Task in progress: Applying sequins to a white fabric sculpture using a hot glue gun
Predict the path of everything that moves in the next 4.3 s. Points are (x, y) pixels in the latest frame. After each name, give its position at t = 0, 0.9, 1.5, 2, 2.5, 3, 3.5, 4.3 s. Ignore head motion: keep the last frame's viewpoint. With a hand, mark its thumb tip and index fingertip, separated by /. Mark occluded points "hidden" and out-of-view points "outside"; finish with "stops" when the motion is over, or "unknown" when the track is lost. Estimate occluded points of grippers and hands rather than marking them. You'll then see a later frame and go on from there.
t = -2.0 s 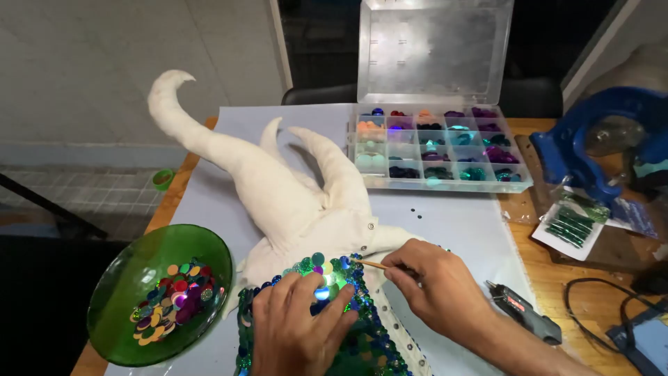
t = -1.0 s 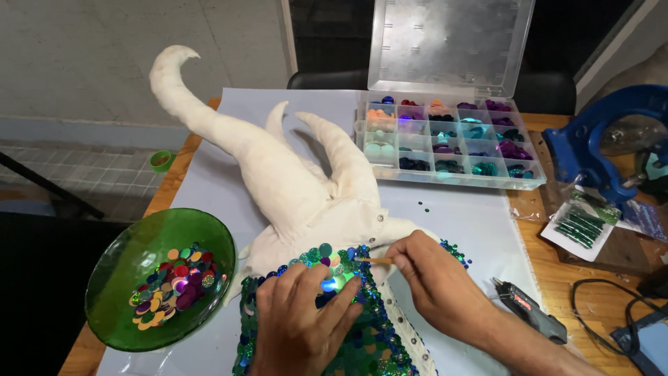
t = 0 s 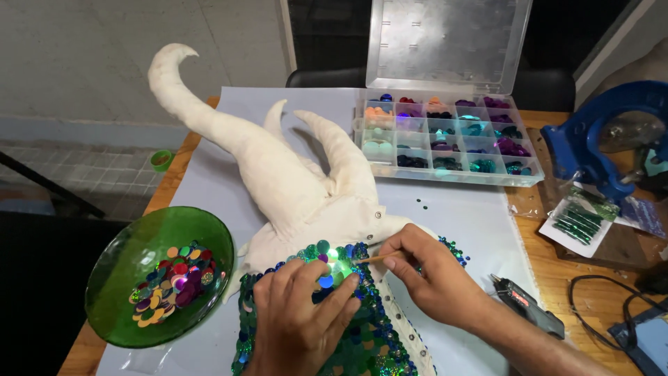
thin wooden stick: (378, 258) (407, 245) (410, 252) (418, 254) (417, 254) (417, 253) (417, 254) (413, 271)
left hand: (354, 300)/(355, 278) (355, 241)/(358, 250) (352, 235)/(353, 246) (360, 276)/(365, 244) (359, 254)/(349, 277) (355, 269)/(356, 249) (353, 257)/(351, 275) (360, 282)/(359, 281)
right hand: (387, 258)/(385, 263) (391, 248)/(368, 264) (365, 250)/(370, 266) (373, 252)/(368, 263) (373, 251)/(364, 259) (372, 250)/(373, 264) (371, 251)/(379, 268) (368, 271)/(373, 287)

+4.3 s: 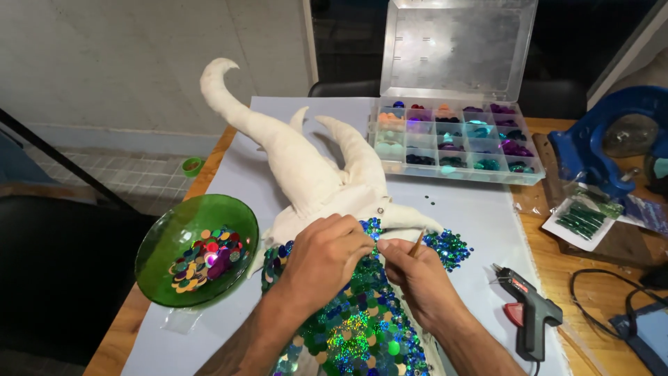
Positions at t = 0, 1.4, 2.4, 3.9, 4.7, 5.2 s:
thin wooden stick: (417, 243) (418, 241) (416, 244) (411, 249) (411, 261) (408, 256)
left hand: (371, 249)/(369, 247) (367, 265)/(367, 252) (357, 272)/(356, 278) (365, 267)/(366, 256) (121, 290)/(133, 297) (324, 280)/(321, 264)
right hand: (378, 243)/(383, 257) (380, 240)/(389, 257) (379, 240)/(389, 256) (376, 249)/(374, 261) (370, 266)/(383, 278) (400, 249)/(379, 258)

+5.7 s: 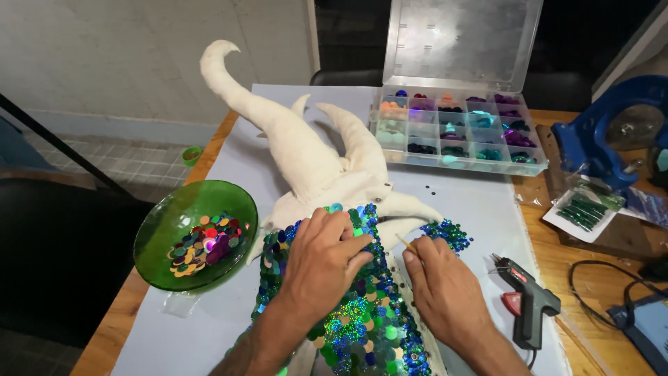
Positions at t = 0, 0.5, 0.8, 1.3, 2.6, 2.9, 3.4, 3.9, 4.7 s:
thin wooden stick: (406, 244) (389, 250) (385, 250) (383, 247) (384, 245) (385, 247) (456, 235) (522, 223) (522, 237)
left hand: (372, 259)/(370, 237) (367, 256)/(366, 236) (367, 256)/(366, 236) (368, 255)/(365, 234) (369, 257)/(365, 233) (368, 256)/(365, 232) (363, 255)/(357, 231) (282, 239)/(274, 252) (308, 240)/(311, 205)
right hand: (409, 256)/(414, 259) (395, 261)/(395, 253) (393, 259)/(393, 255) (392, 253)/(389, 257) (393, 250)/(392, 254) (397, 248)/(388, 258) (490, 225)/(475, 238) (532, 226)/(536, 228) (367, 314)/(359, 310)

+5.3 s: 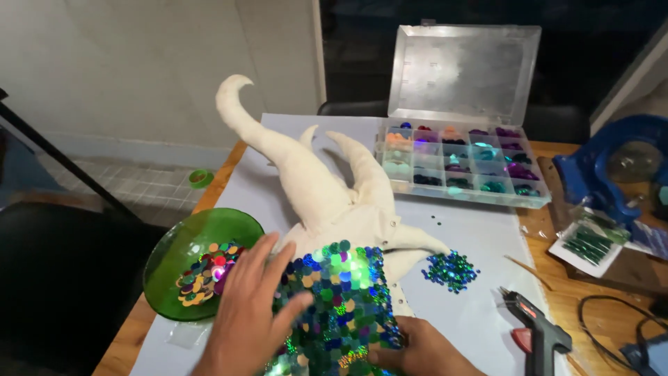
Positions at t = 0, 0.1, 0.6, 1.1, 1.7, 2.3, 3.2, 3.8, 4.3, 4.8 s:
white horned fabric sculpture with sequins: (336, 232) (332, 234) (329, 236) (334, 232) (334, 232) (347, 234) (353, 225) (342, 230) (337, 229) (335, 238)
left hand: (310, 297)/(295, 246) (321, 346)/(303, 288) (293, 366)/(286, 354) (285, 360)/(265, 341) (327, 361)/(330, 337) (378, 333)/(370, 276) (342, 237)/(311, 184) (341, 271)/(310, 197) (398, 336)/(396, 323) (392, 349)/(413, 349)
right hand: (366, 347)/(367, 345) (371, 342)/(380, 324) (371, 355)/(406, 343) (381, 346)/(413, 340) (403, 337)/(400, 311) (381, 268)/(383, 252) (402, 245)/(375, 208) (396, 248)/(382, 193) (402, 251)/(393, 195) (399, 251)/(397, 203)

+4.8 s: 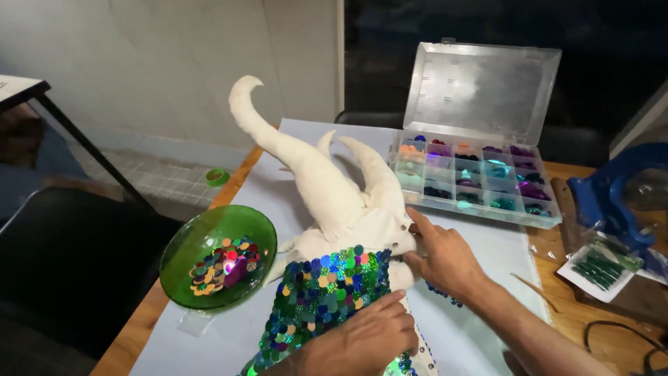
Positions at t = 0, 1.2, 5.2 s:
left hand: (394, 352)/(414, 354) (386, 370)/(414, 366) unknown
right hand: (407, 257)/(409, 211) (397, 238)/(411, 246) (397, 264)/(419, 285)

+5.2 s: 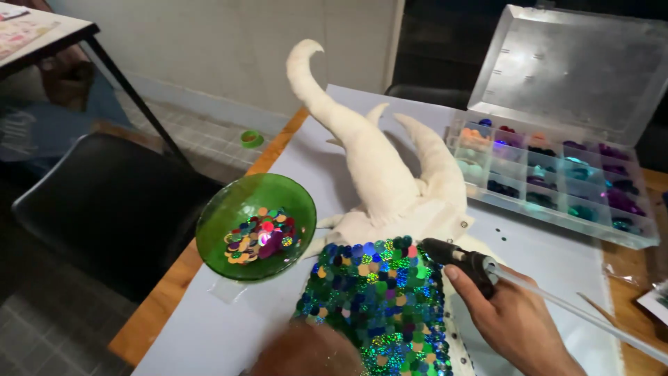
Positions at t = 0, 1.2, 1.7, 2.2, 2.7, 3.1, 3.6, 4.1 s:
black hot glue gun: (464, 264) (512, 256) (513, 257) (518, 254) (527, 254) (543, 251) (516, 252) (512, 256)
teal round sequin: hidden hidden (344, 219) (404, 235) hidden hidden hidden hidden
right hand: (453, 269)/(475, 296) (501, 260)/(491, 296) (503, 260)/(484, 288) (510, 259)/(488, 284) (517, 257)/(488, 267) (497, 267)/(493, 260) (461, 270)/(472, 250) (461, 265)/(469, 253)

